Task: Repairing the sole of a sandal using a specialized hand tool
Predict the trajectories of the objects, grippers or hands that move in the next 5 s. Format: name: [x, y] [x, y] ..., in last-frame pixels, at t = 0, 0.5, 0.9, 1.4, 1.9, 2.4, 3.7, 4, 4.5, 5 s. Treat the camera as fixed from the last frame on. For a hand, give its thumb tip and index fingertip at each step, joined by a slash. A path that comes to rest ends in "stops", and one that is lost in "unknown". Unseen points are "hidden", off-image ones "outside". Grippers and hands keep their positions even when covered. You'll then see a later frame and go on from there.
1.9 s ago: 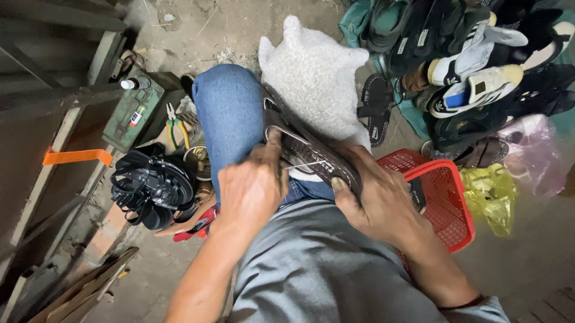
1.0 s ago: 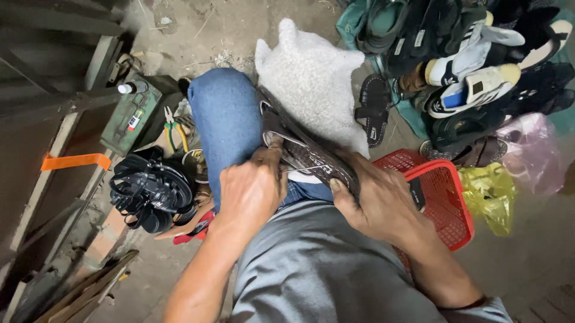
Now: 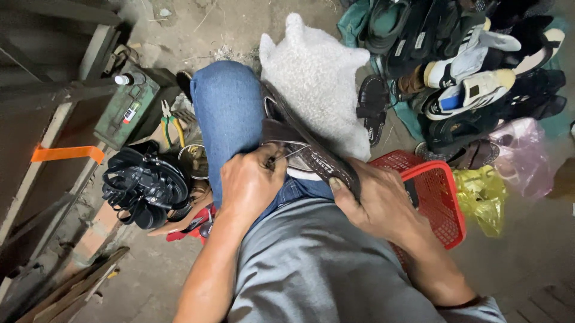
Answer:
dark brown sandal: [309, 144] [315, 140] [289, 145] [289, 145] [289, 145] [315, 145] [326, 126] [328, 127] [327, 119] [327, 121]
stitching awl: [274, 161] [235, 198] [89, 266] [198, 186] [259, 191] [281, 188] [278, 167] [276, 162] [278, 159] [282, 156]
thin dark thread: hidden hidden [246, 165] [321, 134] [305, 159] [222, 166] stops
left hand: [280, 158]/[281, 154] [260, 198]/[262, 203] [131, 239]/[128, 259] [215, 169]/[204, 144] [276, 177]/[276, 158] [294, 183]/[301, 158] [271, 193]/[272, 160] [281, 177]/[288, 143] [279, 178]/[288, 142] [286, 172]/[293, 143]
right hand: [334, 183]/[348, 189] [341, 168]/[349, 180] [378, 163]/[385, 161] [331, 136]/[332, 111] [349, 174]/[353, 193] [346, 211]/[335, 170] [343, 146]/[339, 171] [346, 146]/[342, 170] [351, 134]/[345, 160] [350, 137]/[346, 161]

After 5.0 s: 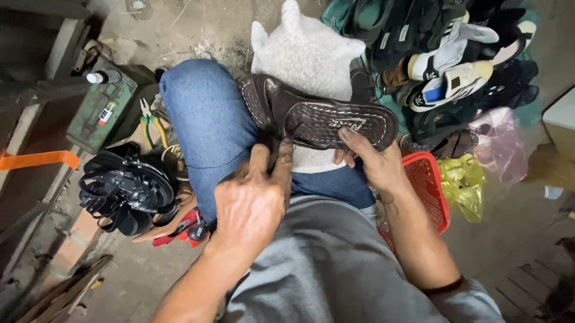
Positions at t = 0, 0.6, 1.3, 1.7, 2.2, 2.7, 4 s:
dark brown sandal: [316, 117] [318, 118] [302, 139] [289, 132] [294, 128] [280, 140] [260, 148]
thin dark thread: [211, 166] [211, 166] hidden hidden hidden hidden [338, 103]
left hand: [279, 170]/[284, 140] [278, 169]/[286, 135] [265, 173]/[278, 138] [261, 156]/[283, 132] [268, 153]/[288, 135] [258, 148]/[270, 143] [251, 145]/[247, 149]
right hand: [343, 131]/[338, 157] [341, 132]/[339, 160] [315, 168]/[331, 172] [306, 165]/[304, 141] [303, 158]/[302, 136] [291, 191]/[291, 153] [284, 145]/[274, 132]

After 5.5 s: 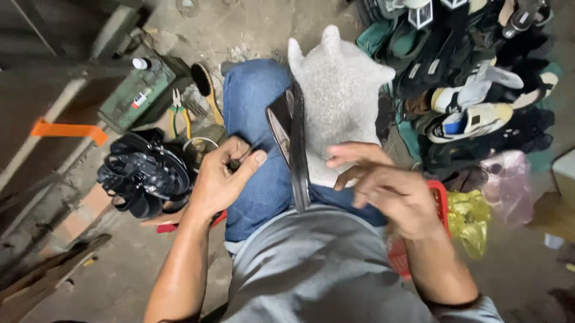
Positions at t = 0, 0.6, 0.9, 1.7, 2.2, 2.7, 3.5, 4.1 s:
dark brown sandal: [294, 146] [323, 150] [322, 154] [317, 153] [336, 148] [339, 146] [331, 147] [324, 149]
stitching awl: [241, 159] [238, 161] [258, 156] [276, 175] [269, 174] [273, 181] [283, 183] [286, 183]
thin dark thread: [268, 148] [276, 156] hidden hidden hidden [311, 160] hidden hidden
left hand: [261, 155]/[244, 165] [261, 149]/[262, 135] [284, 150]/[291, 148] [291, 163]/[287, 162] [294, 167]/[298, 166] [295, 165]/[287, 161] [296, 165]/[298, 166] [312, 176]/[314, 174]
right hand: [365, 194]/[351, 204] [343, 210]/[340, 138] [351, 212]/[343, 162] [349, 216]/[350, 185] [385, 195]/[370, 183] [392, 186]/[370, 180] [383, 195]/[361, 176] [372, 204]/[360, 185]

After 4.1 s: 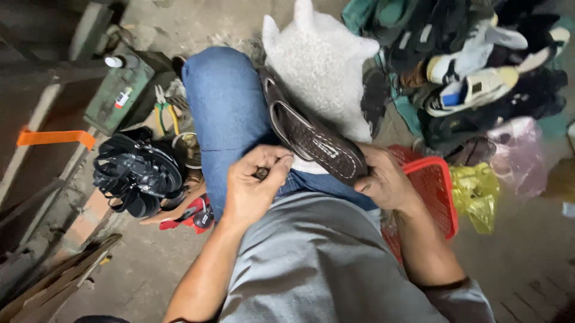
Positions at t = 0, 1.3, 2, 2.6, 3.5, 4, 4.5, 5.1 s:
dark brown sandal: [311, 132] [306, 131] [320, 130] [319, 127] [320, 125] [317, 128] [309, 134] [325, 128]
stitching awl: [264, 171] [270, 174] [250, 157] [273, 162] [267, 154] [268, 161] [257, 163] [194, 250]
thin dark thread: hidden hidden [272, 137] [283, 144] [289, 137] [286, 141] [282, 149] [252, 197]
left hand: [291, 162]/[293, 160] [259, 149]/[267, 137] [263, 134]/[261, 126] [271, 150]/[282, 145] [289, 138]/[289, 135] [289, 143]/[288, 136] [281, 158]/[283, 153] [213, 263]/[215, 260]
right hand: [357, 187]/[349, 167] [348, 172]/[349, 183] [375, 154]/[376, 181] [375, 155]/[374, 182] [374, 160]/[373, 186] [365, 168]/[361, 187] [352, 183]/[354, 190] [388, 163]/[380, 174]

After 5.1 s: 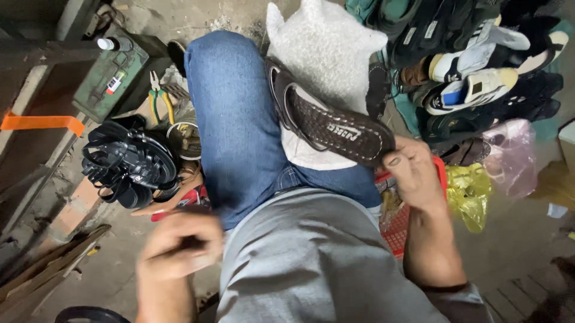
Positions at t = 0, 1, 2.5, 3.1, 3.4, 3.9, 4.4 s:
dark brown sandal: [327, 121] [313, 127] [323, 127] [326, 119] [332, 107] [332, 109] [330, 104]
stitching awl: [189, 244] [282, 182] [295, 180] [294, 155] [302, 134] [312, 142] [279, 146]
thin dark thread: [252, 190] [217, 139] stops
left hand: [209, 258]/[210, 255] [285, 172]/[300, 156] [296, 167]/[309, 146] [284, 167]/[293, 140] [289, 149]/[298, 128] [292, 174]/[307, 130] [286, 164]/[297, 124]
right hand: [390, 159]/[381, 170] [436, 89]/[435, 106] [375, 177]/[370, 171] [340, 141]/[334, 136] [353, 126]/[345, 145] [357, 122]/[346, 142] [358, 118]/[347, 140]

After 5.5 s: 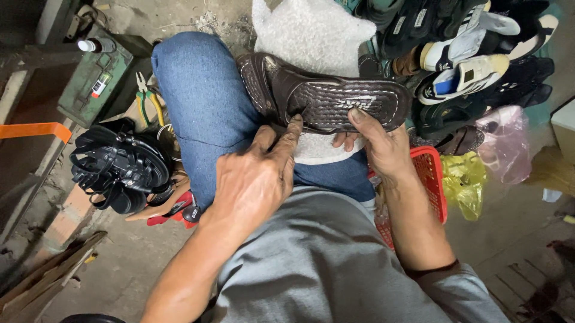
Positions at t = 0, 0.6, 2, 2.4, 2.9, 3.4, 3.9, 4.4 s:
dark brown sandal: [322, 99] [310, 121] [253, 132] [259, 132] [257, 116] [256, 112] [263, 115] [289, 116]
stitching awl: [279, 139] [252, 158] [231, 131] [240, 135] [238, 122] [175, 149] [212, 133] [199, 153]
thin dark thread: [211, 144] hidden hidden hidden hidden hidden [230, 128] [229, 132]
left hand: [287, 157]/[297, 118] [268, 153]/[288, 120] [243, 134]/[220, 93] [247, 134]/[247, 132] [253, 126]/[240, 114] [210, 150]/[159, 145] [206, 129]/[214, 150] [171, 126]/[213, 163]
right hand: [351, 112]/[345, 139] [320, 152]/[324, 146] [304, 119]/[303, 121] [304, 119]/[292, 111] [308, 112]/[295, 108] [286, 117]/[272, 99] [340, 174]/[324, 176] [301, 165]/[309, 96]

